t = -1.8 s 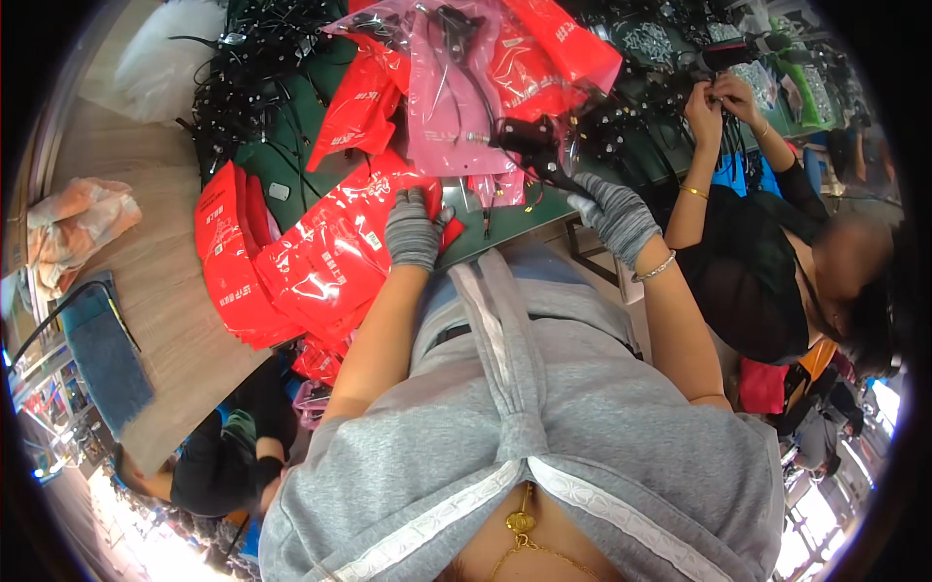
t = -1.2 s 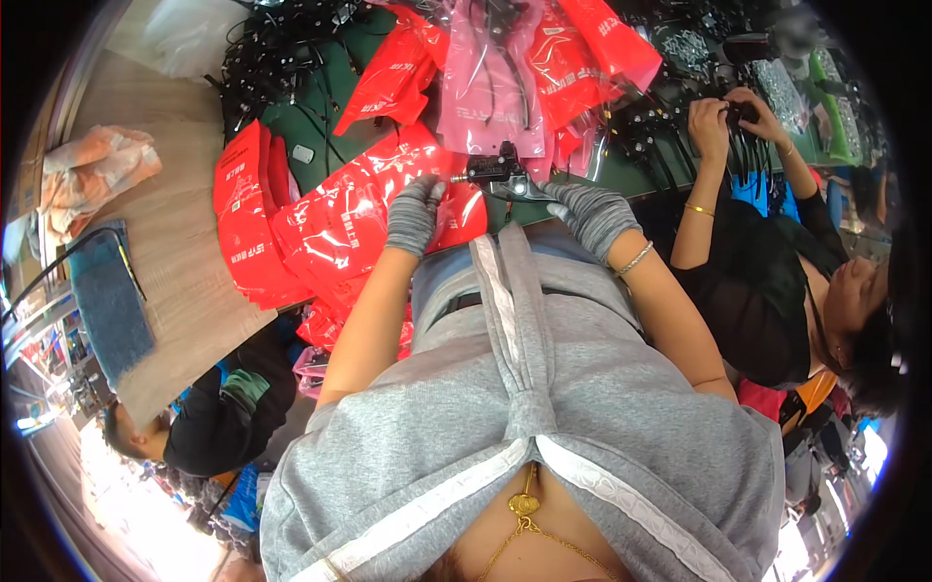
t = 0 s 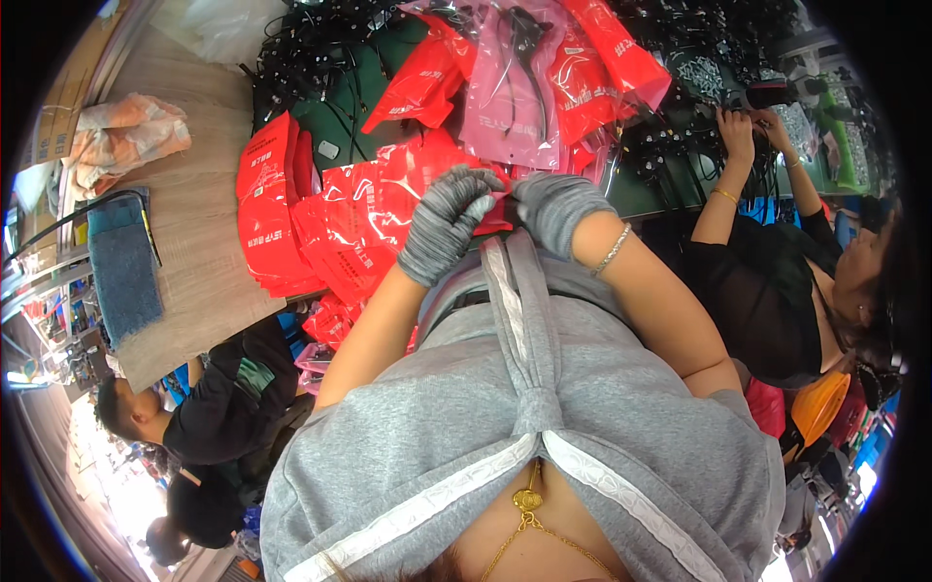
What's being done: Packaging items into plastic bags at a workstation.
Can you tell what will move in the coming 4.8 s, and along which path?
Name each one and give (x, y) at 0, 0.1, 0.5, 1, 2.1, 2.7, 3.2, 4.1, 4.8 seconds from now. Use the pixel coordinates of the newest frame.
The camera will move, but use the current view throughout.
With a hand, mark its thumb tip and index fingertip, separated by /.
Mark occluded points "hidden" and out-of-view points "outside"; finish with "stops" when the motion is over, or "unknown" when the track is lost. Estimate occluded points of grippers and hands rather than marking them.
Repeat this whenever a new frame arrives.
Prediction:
black brake lever with cable: (499, 194) (489, 185) (475, 190) hidden (537, 17) (537, 26) (537, 43) stops
red and pink plastic bag: (434, 182) (431, 175) (404, 148) (409, 102) (533, 39) (544, 78) stops
black brake lever with cable: hidden hidden hidden hidden (266, 93) (440, 34) (549, 135) (537, 198) (536, 208)
red and pink plastic bag: hidden hidden hidden hidden (400, 188) (400, 188) (422, 191) stops
left hand: (487, 196)/(492, 184) (467, 184)/(471, 173) (344, 104)/(357, 99) (466, 116)/(470, 101) (302, 131)/(317, 138) (441, 176)/(429, 145) (493, 204)/(464, 174) (475, 173)/(461, 165) (481, 181)/(463, 165)
right hand: (528, 212)/(512, 190) (510, 213)/(491, 188) (508, 116)/(457, 156) (489, 76)/(436, 96) (540, 93)/(532, 48) (428, 141)/(373, 97) (588, 187)/(591, 164) (582, 229)/(579, 208) (581, 238)/(574, 215)

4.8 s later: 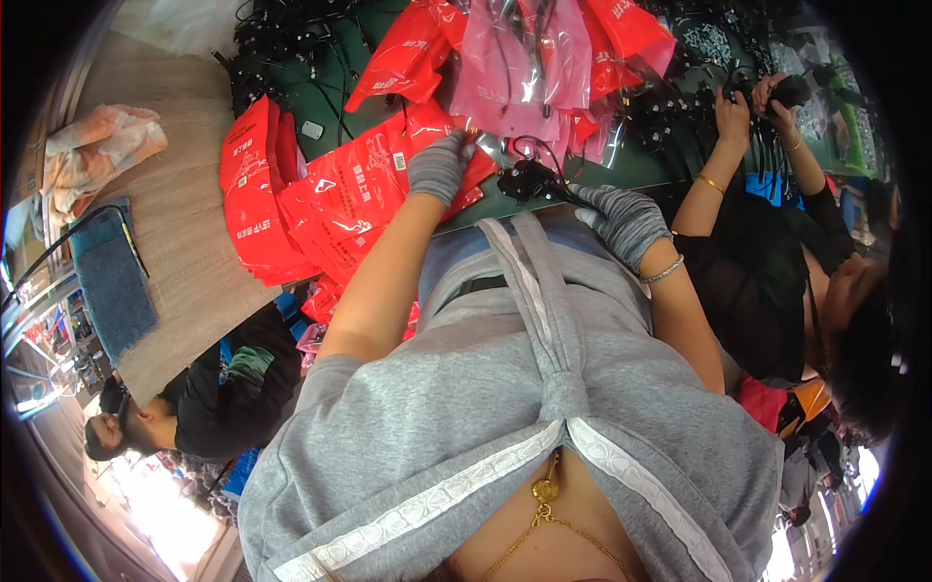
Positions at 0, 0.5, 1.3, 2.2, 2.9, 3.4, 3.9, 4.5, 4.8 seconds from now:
black brake lever with cable: (534, 182) (517, 168) (498, 190) (470, 153) (332, 27) outside outside outside outside
red and pink plastic bag: (412, 163) (401, 169) (397, 164) (404, 151) (319, 83) outside outside outside (512, 14)
left hand: (475, 153)/(455, 136) (468, 170)/(459, 160) (470, 160)/(477, 150) (469, 145)/(476, 127) (251, 168)/(260, 110) (374, 162)/(392, 139) (330, 65)/(293, 46) (339, 93)/(324, 69) (332, 107)/(311, 89)
right hand: (583, 214)/(576, 190) (570, 200)/(565, 173) (545, 210)/(533, 183) (533, 175)/(525, 149) (562, 95)/(501, 95) (452, 36)/outside (521, 50)/(503, 11) (514, 65)/(507, 23) (517, 93)/(509, 56)

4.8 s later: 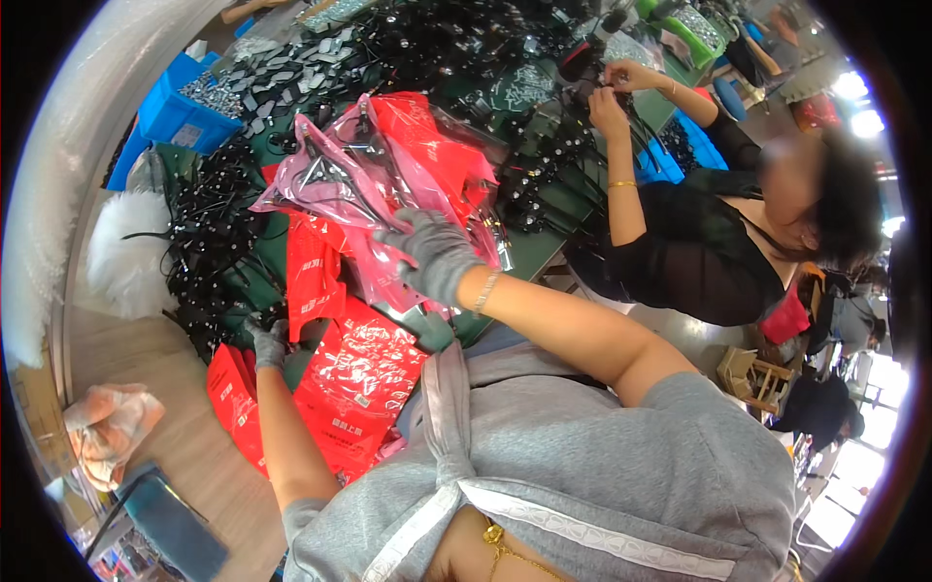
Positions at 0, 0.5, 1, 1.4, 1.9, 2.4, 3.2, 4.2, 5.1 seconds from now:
black brake lever with cable: (271, 317) (295, 412) (348, 362) (313, 327) (340, 273) (423, 307) (421, 311) (423, 314) (422, 324)
left hand: (274, 333)/(250, 323) (316, 453)/(265, 388) (299, 402)/(325, 339) (318, 357)/(318, 305) (391, 344)/(362, 326) (380, 338)/(367, 336) (386, 346)/(378, 340) (384, 351)/(380, 346) (398, 344)/(392, 342)
right hand: (401, 268)/(377, 240) (375, 354)/(329, 263) (409, 289)/(404, 266) (384, 356)/(387, 327) (432, 285)/(437, 271) (494, 305)/(489, 286) (484, 304)/(480, 287) (491, 308)/(484, 297) (489, 322)/(470, 302)

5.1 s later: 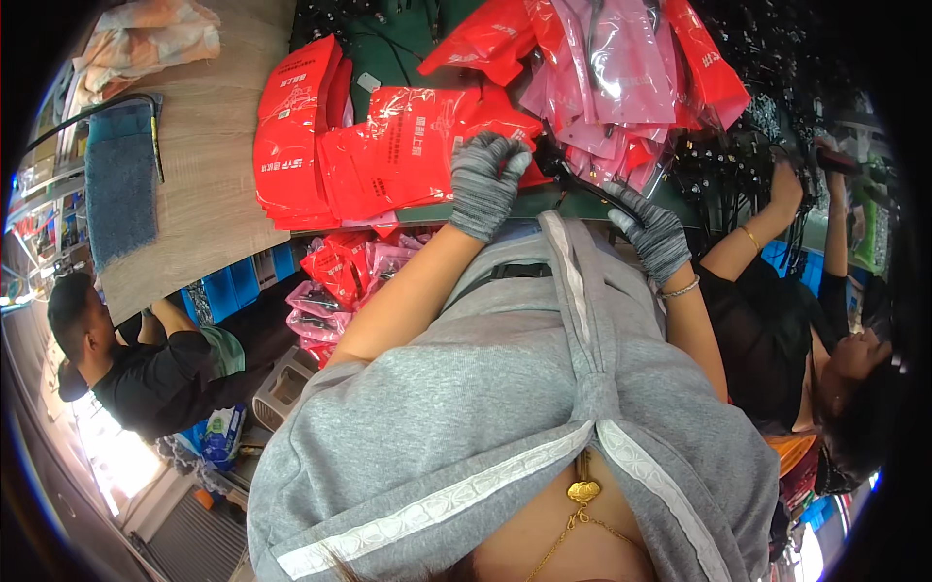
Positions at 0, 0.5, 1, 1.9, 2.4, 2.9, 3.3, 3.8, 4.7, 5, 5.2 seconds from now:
black brake lever with cable: (556, 163) (559, 167) (548, 165) (568, 157) (561, 151) (536, 115) (524, 103) (507, 88) hidden hidden hidden
red and pink plastic bag: (444, 141) (443, 138) (434, 134) (484, 94) (475, 82) (486, 75) (535, 104) (525, 108) (648, 15) outside outside
black brake lever with cable: hidden hidden hidden hidden hidden hidden hidden hidden (290, 23) (343, 7) (437, 74)
left hand: (526, 155)/(520, 150) (533, 151)/(528, 142) (528, 143)/(512, 136) (573, 158)/(555, 149) (559, 132)/(541, 121) (512, 85)/(490, 86) (581, 186)/(577, 156) (613, 247)/(625, 217) (309, 17)/(296, 27) (359, 25)/(357, 4) (431, 86)/(445, 44)
right hand: (611, 217)/(610, 187) (614, 218)/(608, 190) (606, 216)/(597, 188) (601, 177)/(590, 164) (562, 167)/(562, 140) (576, 178)/(574, 150) (550, 148)/(555, 112) (564, 73)/(511, 74) (625, 69)/(626, 20) (622, 58)/outside (529, 86)/outside

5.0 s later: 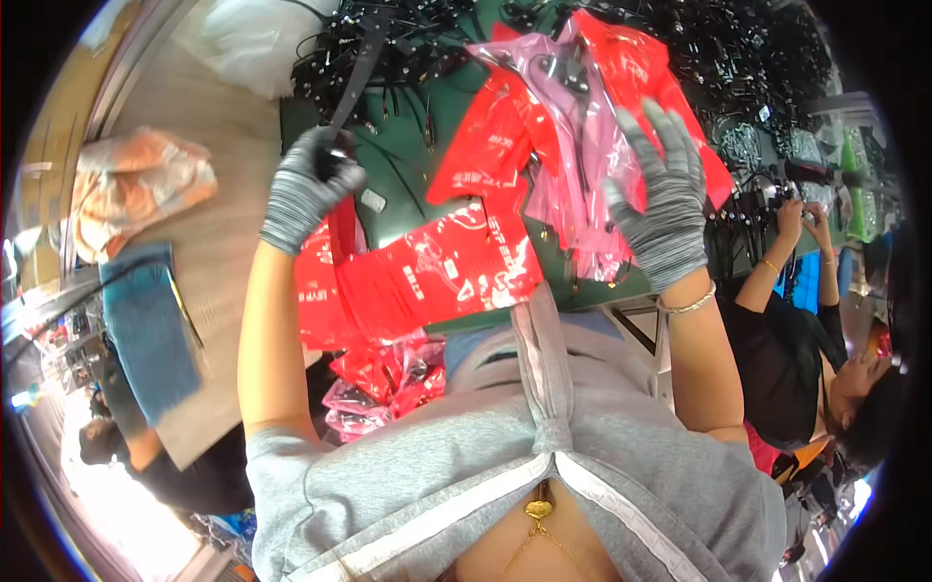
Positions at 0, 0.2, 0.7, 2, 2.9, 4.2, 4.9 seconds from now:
black brake lever with cable: (335, 143) (470, 284) (547, 272) (600, 267) (562, 271) (569, 272) (556, 297)
red and pink plastic bag: (459, 262) (459, 262) (459, 262) (458, 255) (460, 267) (461, 268) (462, 283)
left hand: (357, 163)/(348, 136) (452, 252)/(459, 209) (546, 307)/(488, 182) (517, 247)/(493, 229) (502, 271)/(496, 259) (496, 267)/(487, 254) (496, 272)/(495, 257)
right hand: (622, 177)/(625, 112) (543, 241)/(511, 162) (537, 287)/(543, 255) (643, 290)/(656, 270) (607, 290)/(616, 276) (620, 296)/(621, 283) (604, 309)/(607, 295)

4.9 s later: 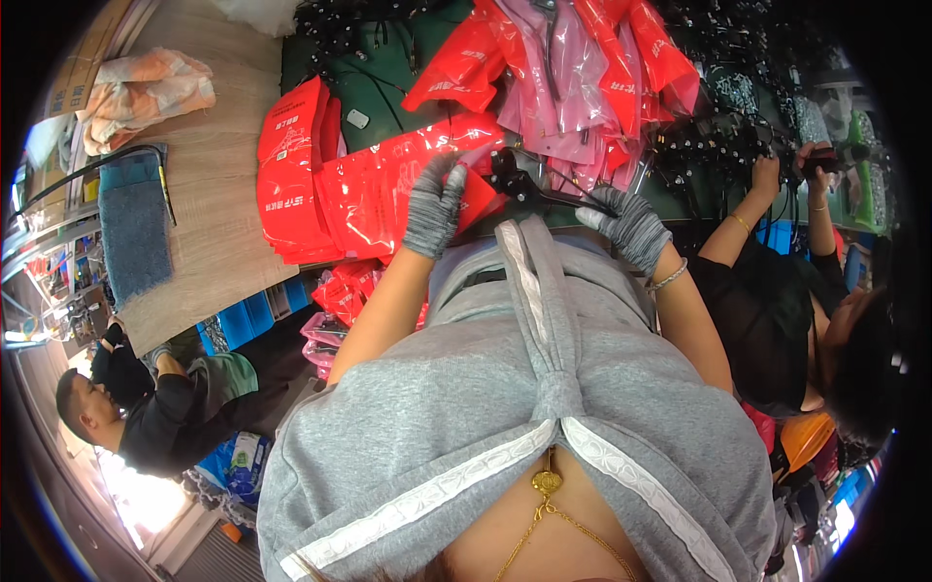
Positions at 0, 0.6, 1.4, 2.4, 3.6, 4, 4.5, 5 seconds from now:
black brake lever with cable: (517, 182) (485, 188) hidden outside outside hidden hidden hidden
red and pink plastic bag: (425, 172) (454, 179) (407, 100) (525, 2) (569, 69) stops
black brake lever with cable: hidden hidden hidden (304, 66) (463, 105) (492, 96) (591, 165) (555, 173)
left hand: (462, 167)/(465, 157) (441, 154)/(446, 149) (535, 162)/(532, 153) (319, 72)/(299, 60) (479, 173)/(461, 43) (459, 59)/outside (499, 172)/(478, 157) (484, 158)/(472, 148)
right hand: (578, 216)/(584, 207) (523, 208)/(514, 182) (456, 91)/(439, 76) (554, 79)/(548, 41) (498, 151)/(492, 113) (485, 180)/(471, 169) (632, 208)/(635, 179) (591, 213)/(595, 197)

